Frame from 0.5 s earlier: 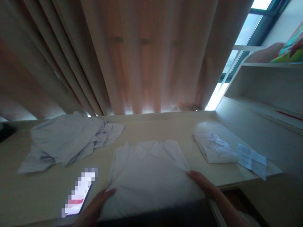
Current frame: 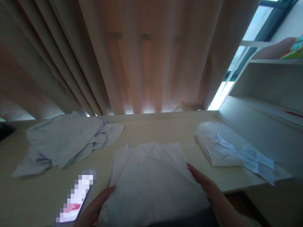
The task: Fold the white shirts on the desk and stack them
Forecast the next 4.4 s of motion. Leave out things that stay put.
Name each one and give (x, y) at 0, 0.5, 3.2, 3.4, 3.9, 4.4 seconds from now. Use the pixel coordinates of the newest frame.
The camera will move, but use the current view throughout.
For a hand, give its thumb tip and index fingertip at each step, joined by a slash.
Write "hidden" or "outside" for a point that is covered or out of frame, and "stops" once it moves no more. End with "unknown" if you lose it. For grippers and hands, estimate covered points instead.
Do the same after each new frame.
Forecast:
white collared shirt with dark lower part: (151, 187) (152, 187) (152, 202) (152, 200) (151, 199) (150, 199)
right hand: (187, 164)/(181, 170) (186, 162)/(180, 165) outside/(182, 225) outside/(183, 226) (172, 190)/(168, 180) (174, 188)/(173, 187)

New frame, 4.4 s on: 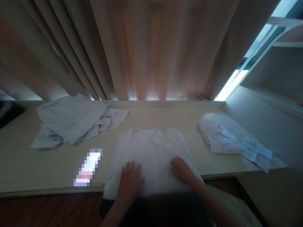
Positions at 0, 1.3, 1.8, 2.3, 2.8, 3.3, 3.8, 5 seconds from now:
white collared shirt with dark lower part: (151, 174) (153, 164) (154, 164) (155, 165) (153, 165) (151, 164) (153, 164) (155, 170)
left hand: (140, 177)/(138, 166) (138, 159)/(135, 150) (130, 176)/(127, 165) (119, 184)/(113, 175) (110, 174)/(111, 174) (110, 176)/(111, 177) (111, 173)/(111, 175) (120, 191)/(124, 178)
right hand: (174, 168)/(173, 167) (170, 154)/(170, 146) (179, 172)/(178, 161) (186, 183)/(187, 172) (143, 167)/(139, 160) (124, 154)/(124, 154) (124, 152)/(124, 152) (197, 174)/(198, 175)

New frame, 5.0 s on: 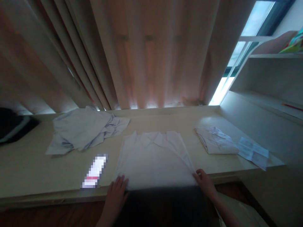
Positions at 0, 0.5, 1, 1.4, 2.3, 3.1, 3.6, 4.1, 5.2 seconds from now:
left hand: (123, 192)/(127, 180) (124, 199)/(117, 188) (124, 204)/(115, 194) (121, 206)/(114, 196) (123, 203)/(114, 195) (110, 191)/(112, 194) (112, 188)/(111, 190) (118, 197)/(113, 192) (131, 194)/(132, 179)
right hand: (195, 173)/(196, 175) (190, 195)/(198, 186) (190, 204)/(197, 194) (193, 205)/(199, 196) (192, 202)/(199, 195) (197, 181)/(196, 183) (198, 180)/(198, 180) (195, 194)/(204, 184) (185, 191)/(184, 176)

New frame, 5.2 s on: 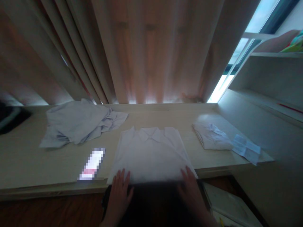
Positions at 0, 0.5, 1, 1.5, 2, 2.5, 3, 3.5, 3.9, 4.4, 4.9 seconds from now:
left hand: (128, 187)/(130, 173) (123, 180)/(131, 167) (137, 161)/(135, 153) (100, 161)/(95, 159) (132, 159)/(132, 153) (130, 160)/(130, 153) (131, 160)/(130, 153) (148, 151)/(146, 145) (149, 151)/(146, 144) (128, 156)/(126, 150) (132, 154)/(134, 147)
right hand: (181, 184)/(181, 170) (177, 173)/(168, 162) (157, 161)/(158, 152) (157, 160)/(157, 152) (159, 156)/(159, 149) (165, 151)/(167, 145) (164, 153)/(167, 145) (155, 149)/(155, 143) (153, 150)/(154, 144) (171, 150)/(174, 144) (170, 149)/(171, 142)

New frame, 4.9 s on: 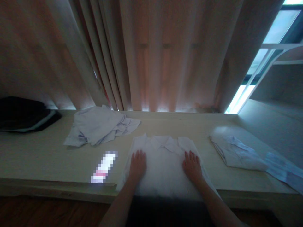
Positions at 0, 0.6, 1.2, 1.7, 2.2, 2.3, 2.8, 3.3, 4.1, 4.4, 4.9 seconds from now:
left hand: (144, 161)/(145, 154) (150, 164)/(149, 156) (138, 167)/(136, 159) (138, 168)/(136, 160) (125, 177)/(124, 176) (126, 177)/(124, 177) (120, 171)/(120, 174) (126, 173)/(126, 180) (142, 180)/(143, 184) (155, 189)/(155, 182) (152, 184)/(151, 179)
right hand: (185, 161)/(186, 153) (178, 163)/(177, 156) (187, 169)/(187, 161) (187, 169)/(187, 161) (204, 180)/(206, 173) (205, 181)/(206, 173) (212, 177)/(211, 180) (206, 176)/(208, 185) (180, 185)/(179, 187) (168, 185)/(167, 189) (167, 183)/(166, 184)

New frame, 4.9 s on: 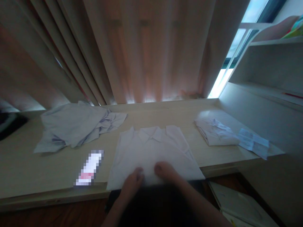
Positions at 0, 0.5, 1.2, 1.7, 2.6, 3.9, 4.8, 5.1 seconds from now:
left hand: (142, 174)/(142, 170) (140, 172)/(142, 170) (135, 170)/(137, 175) (153, 184)/(155, 187) (138, 182)/(142, 170) (145, 179)/(145, 167) (138, 187)/(140, 172) (132, 173)/(132, 164)
right hand: (157, 170)/(156, 171) (157, 169)/(157, 171) (153, 154)/(153, 155) (154, 155)/(153, 156) (163, 177)/(157, 166) (162, 174)/(159, 162) (165, 180)/(161, 165) (166, 180)/(166, 159)

